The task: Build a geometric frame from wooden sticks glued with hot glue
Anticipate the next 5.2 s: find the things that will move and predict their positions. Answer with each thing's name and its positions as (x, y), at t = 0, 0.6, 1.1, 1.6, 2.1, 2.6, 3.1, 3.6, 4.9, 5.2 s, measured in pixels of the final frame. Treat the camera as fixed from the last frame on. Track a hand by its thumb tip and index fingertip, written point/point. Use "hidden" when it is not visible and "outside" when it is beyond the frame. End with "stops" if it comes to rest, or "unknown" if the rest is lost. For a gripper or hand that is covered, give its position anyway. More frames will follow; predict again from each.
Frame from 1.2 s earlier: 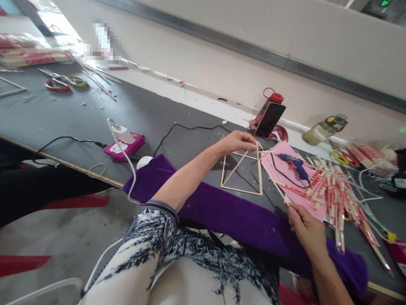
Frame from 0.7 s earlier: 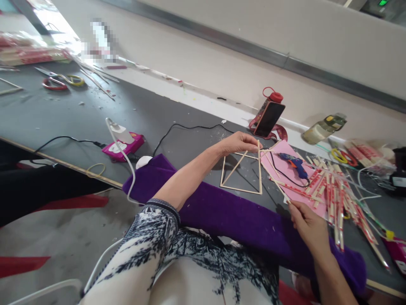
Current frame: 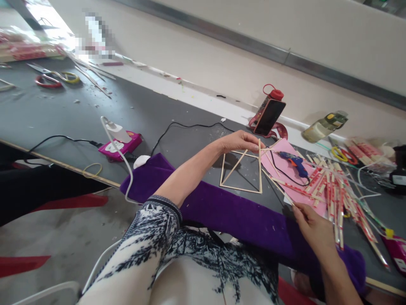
wooden stick frame: (242, 167) (243, 167) (243, 167) (242, 167) (243, 166) (243, 167) (243, 167) (244, 167) (251, 169) (251, 169)
left hand: (259, 151)/(263, 151) (259, 150)/(263, 150) (259, 151)/(262, 151) (258, 150)/(261, 147) (261, 149)/(263, 147) (258, 150)/(260, 149) (238, 125)/(240, 122) (236, 137)/(235, 135) (246, 167)/(246, 168) (246, 167)/(246, 166)
right hand: (294, 209)/(293, 205) (293, 206)/(296, 201) (263, 159)/(265, 153) (258, 155)/(260, 151) (253, 159)/(258, 153) (257, 156)/(259, 151) stops

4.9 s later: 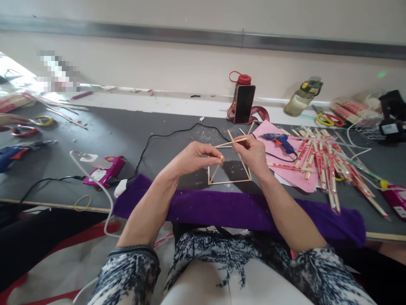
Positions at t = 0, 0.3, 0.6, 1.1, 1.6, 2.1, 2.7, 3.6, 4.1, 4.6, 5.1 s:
left hand: (221, 162)/(223, 162) (220, 162)/(222, 161) (217, 148)/(222, 147) (230, 145)/(236, 143) (233, 143)/(239, 139) (235, 144)/(237, 139) (235, 145)/(237, 144) stops
right hand: (234, 144)/(233, 143) (234, 144)/(233, 143) (233, 145)/(233, 144) (233, 146)/(233, 144) (234, 146)/(233, 144) (234, 147)/(233, 144) (238, 149)/(242, 142) (261, 145)/(260, 145) (255, 146)/(254, 147) (256, 177)/(255, 175) (251, 182)/(249, 180)

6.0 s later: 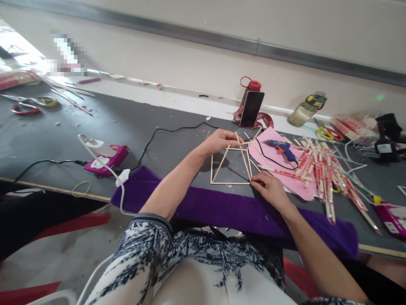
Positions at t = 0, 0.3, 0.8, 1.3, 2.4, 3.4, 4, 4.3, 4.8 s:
left hand: (242, 146)/(243, 146) (242, 147)/(243, 146) (243, 145)/(244, 145) (241, 145)/(244, 143) (224, 113)/(224, 109) (280, 114)/(283, 101) unknown
right hand: (253, 182)/(250, 182) (253, 182)/(251, 180) (266, 181)/(265, 181) (267, 182)/(266, 182) (267, 181)/(267, 181) (216, 208)/(210, 208) (285, 192)/(282, 199) (291, 191)/(282, 189) (286, 194)/(279, 187)

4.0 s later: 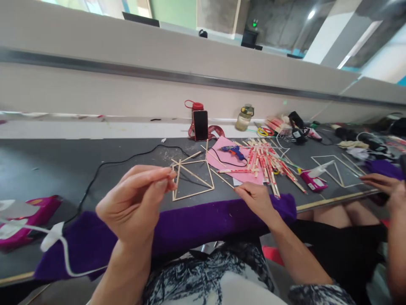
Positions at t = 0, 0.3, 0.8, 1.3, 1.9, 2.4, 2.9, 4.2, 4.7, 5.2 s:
right hand: (236, 189)/(237, 196) (239, 187)/(234, 187) (238, 190)/(231, 186) (237, 192)/(230, 187) (241, 194)/(236, 190) (241, 197)/(237, 193) (230, 205)/(224, 200) unknown

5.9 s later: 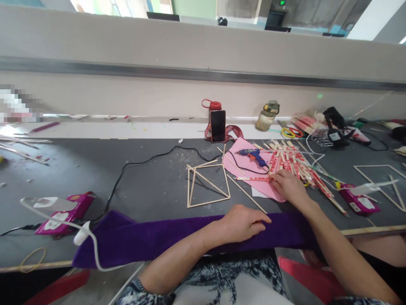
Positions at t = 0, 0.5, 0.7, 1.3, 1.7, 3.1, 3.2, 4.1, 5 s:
pair of wooden chopsticks: (260, 179) (282, 188) (266, 199) (258, 203) (258, 198) (238, 238) (249, 240) (256, 242) (249, 236)
red-printed chopstick wrapper: (260, 179) (281, 186) (265, 198) (259, 205) (262, 206) (269, 184) stops
left hand: (264, 227)/(272, 224) (266, 223)/(266, 229) (255, 190)/(253, 177) (249, 176)/(253, 184) (271, 210)/(275, 213) (241, 251)/(252, 243) (250, 257)/(262, 249) (260, 250)/(261, 247) (256, 244)/(255, 244)
right hand: (272, 180)/(269, 179) (285, 195)/(285, 198) (272, 214)/(272, 216) (269, 221)/(262, 227) (266, 215)/(260, 216) (265, 224)/(256, 217) (261, 223)/(250, 216) (253, 223)/(251, 228) (246, 228)/(245, 234)

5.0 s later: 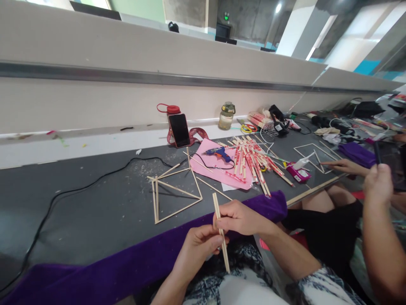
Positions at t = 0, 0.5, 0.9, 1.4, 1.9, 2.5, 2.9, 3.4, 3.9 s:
pair of wooden chopsticks: (221, 232) (222, 235) (201, 219) (198, 209) (208, 211) (211, 215) (207, 219) (209, 213) (201, 216)
left hand: (228, 237)/(229, 238) (228, 238)/(228, 240) (211, 224)/(209, 224) (210, 217)/(209, 213) (212, 215)/(214, 212) (216, 219)/(220, 214) (212, 222)/(216, 218) (215, 223)/(220, 219) (206, 220)/(209, 213)
right hand: (217, 226)/(218, 232) (216, 228)/(218, 233) (215, 232)/(217, 231) (217, 234)/(220, 241) (220, 235)/(227, 248) (224, 243)/(229, 257) (224, 242)/(224, 252) (222, 238)/(223, 251) (220, 242)/(219, 252)

